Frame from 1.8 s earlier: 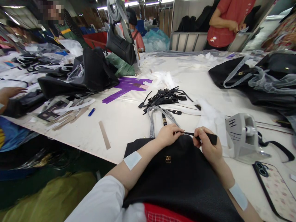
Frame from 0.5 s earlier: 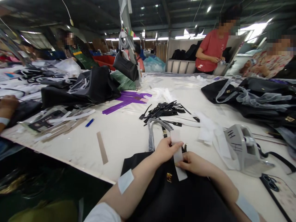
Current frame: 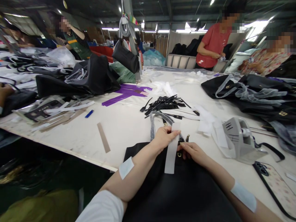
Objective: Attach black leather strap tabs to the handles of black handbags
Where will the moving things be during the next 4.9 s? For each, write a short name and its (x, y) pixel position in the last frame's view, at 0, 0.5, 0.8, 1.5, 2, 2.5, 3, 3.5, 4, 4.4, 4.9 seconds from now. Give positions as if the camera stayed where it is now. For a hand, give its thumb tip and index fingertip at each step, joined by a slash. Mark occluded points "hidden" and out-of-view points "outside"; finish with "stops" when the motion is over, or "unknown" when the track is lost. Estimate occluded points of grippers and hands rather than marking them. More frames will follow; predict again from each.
black leather strap tab: (180, 148) (189, 133) (190, 135) (190, 137) (191, 137) (188, 139) (186, 142) (189, 141) (186, 142) (185, 141) (184, 140)
translucent white sleeve strip: (172, 150) (170, 153) (173, 155) (170, 155) (173, 151) (172, 156) (171, 161) (172, 158) (172, 162) (170, 164) (169, 159)
left hand: (182, 131)/(179, 134) (187, 144)/(177, 145) (188, 151)/(178, 152) (187, 148)/(177, 149) (187, 143)/(178, 148) (190, 150)/(185, 155) (189, 150)/(185, 157) (192, 152)/(191, 157) (192, 148)/(190, 155) (191, 147)/(187, 153) (190, 143)/(187, 149)
right hand: (179, 144)/(176, 152) (193, 130)/(191, 127) (196, 132)/(194, 130) (194, 134)/(192, 133) (195, 135)/(194, 133) (191, 138)/(190, 137) (189, 142)/(189, 140) (191, 139)/(191, 137) (189, 142)/(189, 140) (189, 142)/(188, 141) (188, 141)/(186, 141)

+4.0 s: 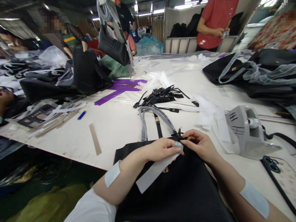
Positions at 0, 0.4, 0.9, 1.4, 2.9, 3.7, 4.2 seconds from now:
black leather strap tab: (179, 141) (178, 140) (177, 138) (176, 138) (174, 140) (163, 160) (162, 158)
translucent white sleeve strip: (157, 169) (156, 170) (155, 163) (157, 164) (153, 162) (157, 167) (160, 161)
left hand: (184, 150)/(183, 156) (183, 147)/(180, 153) (182, 143)/(181, 149) (181, 145)/(178, 154) (174, 141)/(167, 149) (176, 139)/(169, 149) (175, 135)/(171, 144)
right hand: (182, 141)/(183, 138) (182, 141)/(181, 140) (182, 139)/(180, 139) (180, 139)/(179, 139) (176, 138)/(175, 136) (177, 141)/(175, 139) (177, 137)/(172, 132)

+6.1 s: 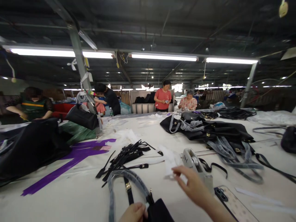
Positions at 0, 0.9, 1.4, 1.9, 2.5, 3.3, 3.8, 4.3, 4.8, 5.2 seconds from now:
translucent white sleeve strip: (146, 208) (146, 206) (146, 205) (147, 208) outside outside outside outside outside outside
left hand: (150, 199)/(145, 215) (148, 198)/(146, 213) (148, 198)/(146, 214) (148, 198)/(148, 214) (147, 204)/(150, 215) (148, 200)/(150, 213) (147, 199)/(150, 212) (147, 202)/(151, 215) (145, 206)/(149, 214) (152, 214)/outside
right hand: (176, 174)/(172, 169) (209, 176)/(209, 178) (211, 183)/(211, 190) (207, 187)/(209, 195) (148, 199)/(153, 206) (148, 207)/(153, 215) (155, 198)/(157, 206) (149, 204)/(152, 213) (148, 211)/(152, 221) (149, 221)/outside

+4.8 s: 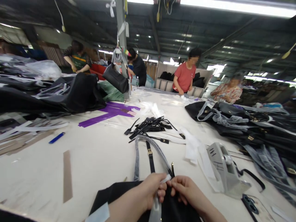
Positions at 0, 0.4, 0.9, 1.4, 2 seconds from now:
black leather strap tab: (157, 207) (155, 214) outside hidden hidden
translucent white sleeve strip: (157, 207) (170, 190) outside (175, 185) outside
left hand: (165, 174)/(169, 183) (171, 183)/(176, 194) (173, 179)/(177, 195) (172, 194)/(173, 195) (169, 181)/(169, 188)
right hand: (170, 181)/(170, 188) (169, 188)/(171, 192) (171, 182)/(176, 194) (174, 173)/(178, 194) (174, 185)/(174, 192)

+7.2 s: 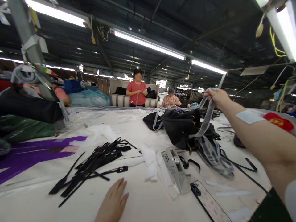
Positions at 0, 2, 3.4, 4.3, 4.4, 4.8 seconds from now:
black handbag with wrapped handles: (186, 128) outside outside outside stops
black leather strap tab: (120, 170) hidden (135, 172) (130, 206) (130, 203) (143, 206)
right hand: (208, 91)/(205, 93) outside/(116, 219) (130, 206)/(131, 194) (143, 200)/(135, 200) (144, 199)/(138, 197) (148, 204)/(148, 204)

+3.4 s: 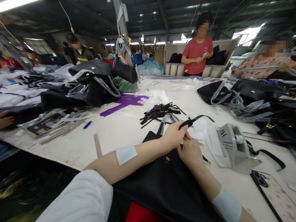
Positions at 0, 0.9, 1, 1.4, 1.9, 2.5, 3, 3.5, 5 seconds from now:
black handbag with wrapped handles: (164, 176) (176, 183) stops
black leather strap tab: (187, 123) (178, 144) (178, 142) (190, 147) (192, 145) (190, 144) (188, 142) (188, 141) (186, 143)
left hand: (188, 127)/(189, 132) (181, 144)/(181, 148) (181, 142)/(181, 148) (178, 152)/(182, 149) (184, 145)/(186, 147) (193, 148)/(194, 151) (192, 145)/(191, 150) (191, 143)/(191, 146) (187, 142)/(187, 141)
right hand: (177, 145)/(178, 139) (189, 146)/(182, 143) (189, 146)/(184, 143) (195, 149)/(194, 149) (200, 147)/(199, 150) (198, 145)/(196, 147) (195, 145)/(194, 146) (198, 145)/(198, 149) (192, 149)/(190, 151)

